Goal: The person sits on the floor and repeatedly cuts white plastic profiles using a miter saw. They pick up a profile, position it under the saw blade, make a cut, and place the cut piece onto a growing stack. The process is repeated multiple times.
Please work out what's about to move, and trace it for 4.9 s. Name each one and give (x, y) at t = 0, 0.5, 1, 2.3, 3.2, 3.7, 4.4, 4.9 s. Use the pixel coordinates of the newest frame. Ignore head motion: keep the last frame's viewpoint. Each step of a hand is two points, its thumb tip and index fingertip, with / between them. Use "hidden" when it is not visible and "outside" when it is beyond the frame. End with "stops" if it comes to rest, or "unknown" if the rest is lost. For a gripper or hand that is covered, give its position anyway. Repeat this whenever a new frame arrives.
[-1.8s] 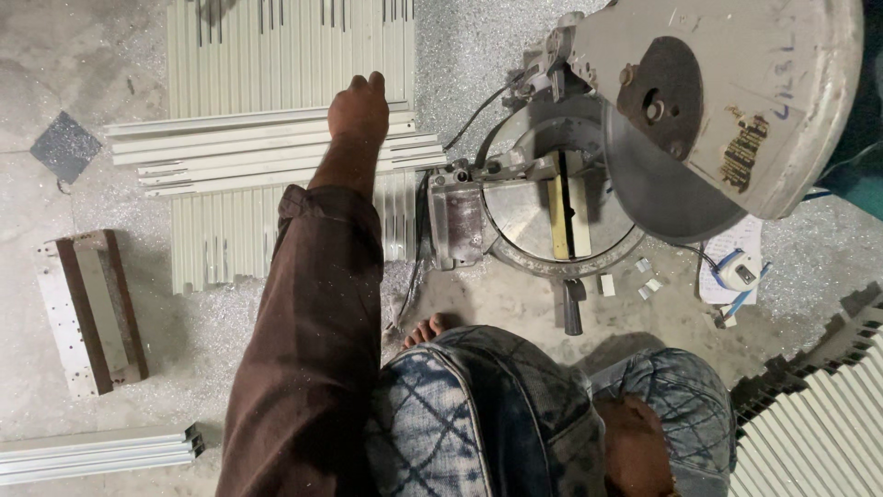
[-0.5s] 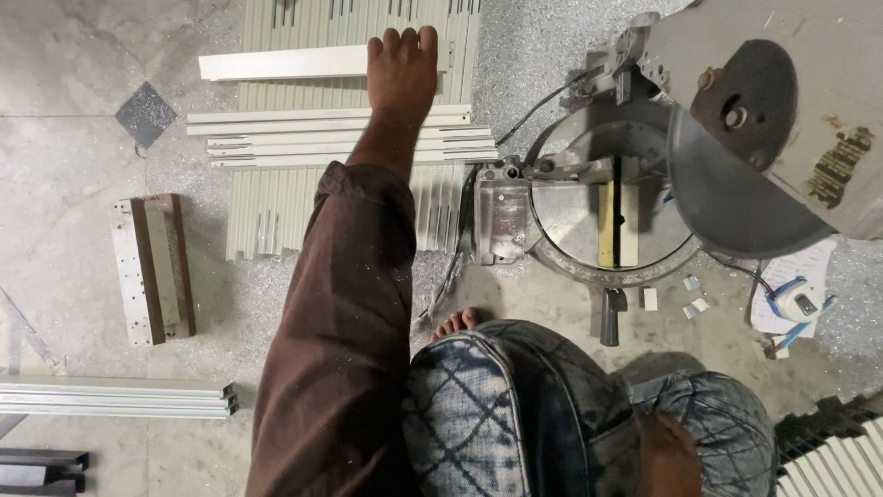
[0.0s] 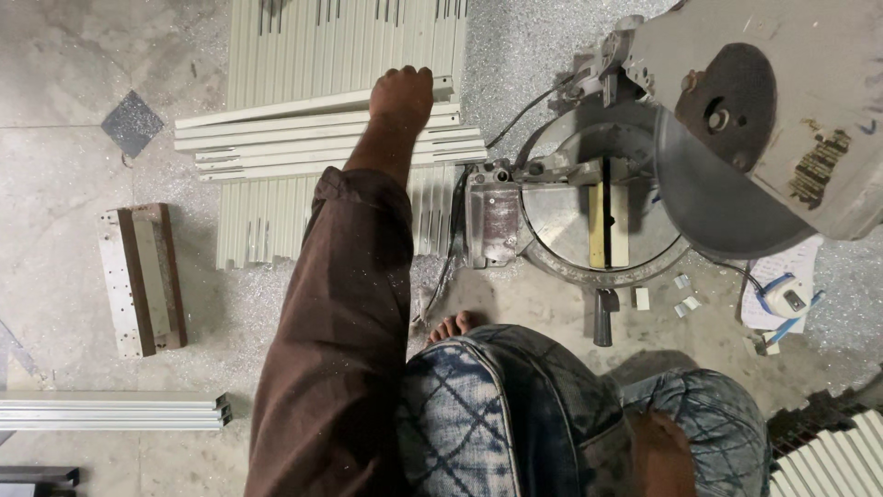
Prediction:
white slotted plastic profile: (315, 105) (317, 111) (320, 110) (321, 79) hidden hidden hidden (314, 66)
row of white slotted plastic profiles: (335, 145) (335, 145) (336, 145) (331, 116) hidden hidden (328, 105) (328, 105)
left hand: (424, 88)/(422, 81) (428, 105)/(427, 88) (359, 165)/(371, 111) (353, 148)/(360, 97) (504, 330)/(514, 303) (487, 335)/(494, 309) (485, 341)/(489, 313) (475, 349)/(475, 320)
right hand: (635, 438)/(629, 413) (629, 440)/(626, 417) (594, 442)/(606, 407) (597, 443)/(608, 409) outside outside outside outside

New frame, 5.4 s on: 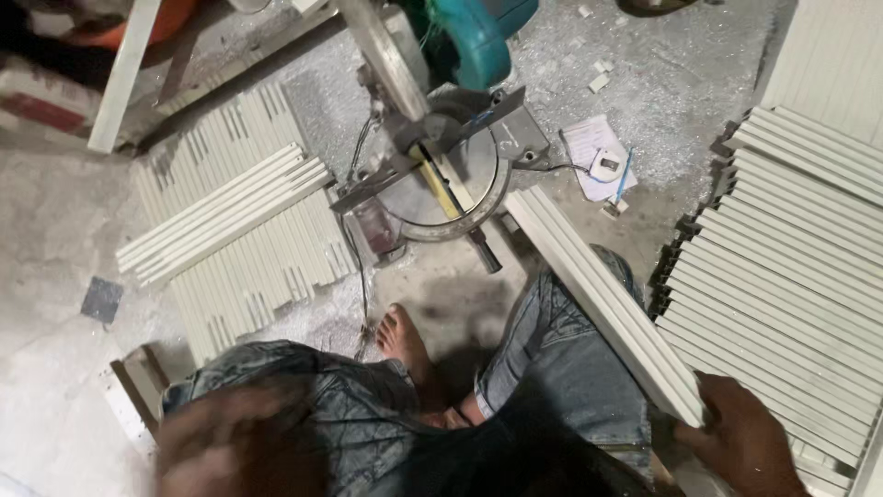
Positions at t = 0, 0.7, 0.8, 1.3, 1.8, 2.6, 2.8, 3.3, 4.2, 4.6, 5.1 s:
bundle of white plastic profiles: (607, 306) (557, 352) (554, 351) (550, 347) (540, 323) (518, 303) (518, 301) (513, 291) (501, 268) stops
left hand: (379, 351)/(350, 320) (510, 293)/(528, 296) (512, 291)/(528, 294) (511, 286)/(522, 289) (512, 264)/(517, 263) (507, 269)/(512, 272) (507, 269)/(512, 268) (499, 254)/(505, 253) (486, 230)/(492, 233) (485, 226)/(492, 227) (482, 222)/(488, 224)
right hand: (671, 427)/(696, 385) (596, 406)/(585, 362) (593, 406)/(581, 358) (584, 402)/(579, 355) (574, 398)/(573, 337) (546, 388)/(552, 322) (546, 388)/(554, 323) (539, 372)/(546, 310) (526, 347)/(526, 289) (524, 343)/(528, 283) (526, 336)/(532, 275)

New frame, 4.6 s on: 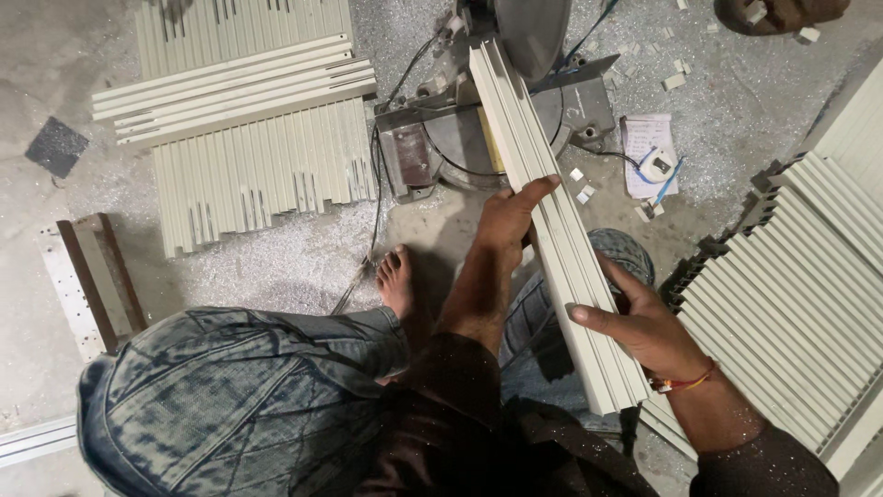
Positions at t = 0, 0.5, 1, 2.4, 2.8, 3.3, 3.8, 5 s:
bundle of white plastic profiles: (556, 228) (559, 224) (556, 236) (566, 243) (564, 230) (564, 222) (565, 241) (561, 215)
left hand: (552, 182)/(548, 189) (553, 177)/(545, 184) (551, 188)/(545, 196) (566, 202)/(558, 207) (565, 188)/(558, 193) (563, 180)/(556, 191) (564, 206)/(558, 211) (561, 178)/(552, 187)
right hand: (576, 310)/(582, 253) (582, 303)/(589, 246) (578, 312)/(584, 258) (591, 330)/(598, 274) (590, 318)/(597, 265) (591, 309)/(596, 252) (592, 317)/(592, 274) (587, 288)/(587, 246)

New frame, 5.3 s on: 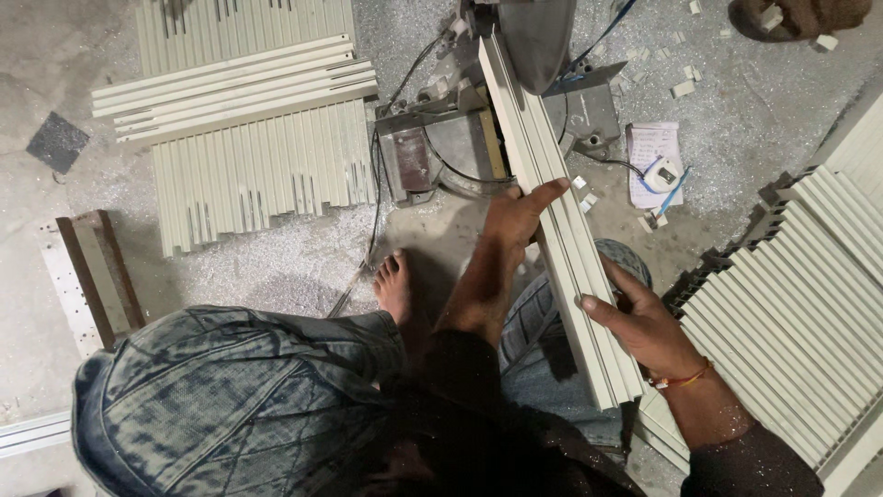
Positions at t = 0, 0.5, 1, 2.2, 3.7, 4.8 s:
bundle of white plastic profiles: (559, 224) (561, 241) (567, 257) (569, 230) (575, 243) (577, 247)
left hand: (561, 184)/(553, 189) (563, 205)/(557, 212) (570, 217)/(563, 221) (575, 195)/(564, 200) (578, 202)/(571, 207) (581, 208)/(572, 216)
right hand: (585, 300)/(587, 255) (585, 316)/(588, 271) (590, 332)/(593, 286) (595, 311)/(599, 262) (596, 321)/(604, 276) (597, 325)/(604, 278)

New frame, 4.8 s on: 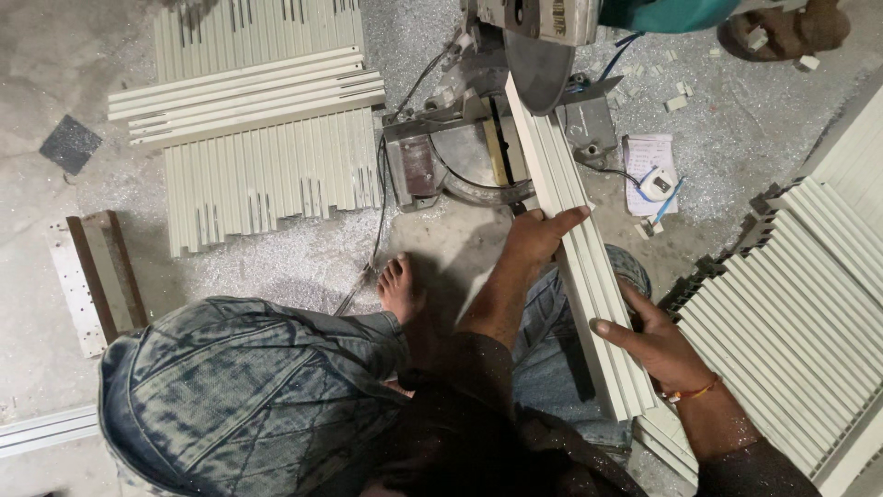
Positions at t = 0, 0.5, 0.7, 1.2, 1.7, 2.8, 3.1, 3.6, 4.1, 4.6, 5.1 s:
bundle of white plastic profiles: (578, 250) (586, 261) (586, 253) (586, 236) (584, 240) (702, 358) (611, 360) (616, 344) (583, 329) (582, 331) (569, 314)
left hand: (582, 212)/(573, 221) (589, 222)/(574, 235) (589, 212)/(577, 222) (591, 196)/(581, 207) (585, 201)/(577, 209) (716, 367)/(730, 358) (593, 368)/(618, 363) (562, 241)/(542, 234) (558, 235)/(555, 238) (556, 230)/(554, 233) (547, 218)/(546, 220)
right hand: (599, 324)/(604, 280) (606, 336)/(615, 289) (607, 327)/(615, 280) (610, 312)/(613, 264) (606, 310)/(615, 264) (631, 449)/(644, 417) (698, 469)/(681, 399) (642, 408)/(657, 381) (603, 377)/(605, 335) (601, 377)/(604, 334) (597, 380)/(596, 332)

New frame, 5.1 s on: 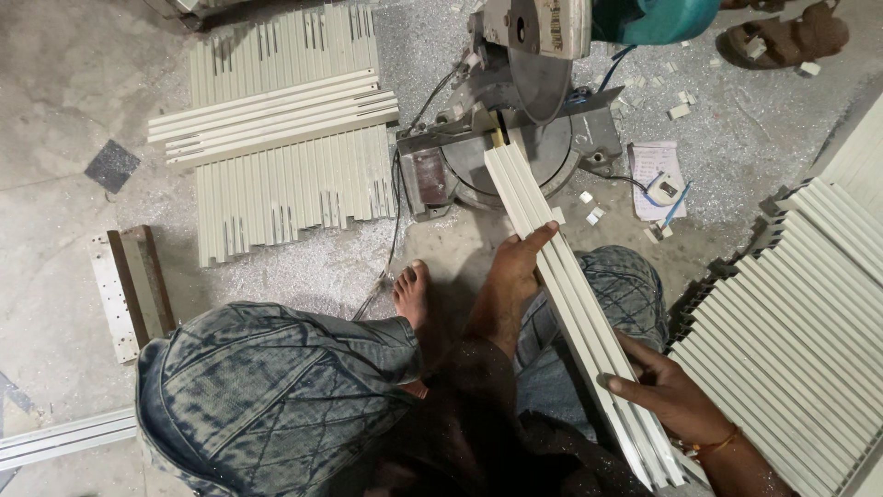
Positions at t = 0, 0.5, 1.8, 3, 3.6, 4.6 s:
bundle of white plastic profiles: (581, 315) (580, 312) (572, 281) (572, 247) (573, 263) (575, 257)
left hand: (556, 221)/(555, 224) (558, 222)/(555, 224) (565, 225)/(561, 224) (559, 182)/(556, 184) (562, 202)/(558, 205) (570, 201)/(562, 201)
right hand: (611, 378)/(609, 333) (603, 377)/(606, 332) (593, 356)/(597, 308) (595, 311)/(597, 267) (593, 327)/(598, 282) (600, 330)/(604, 284)

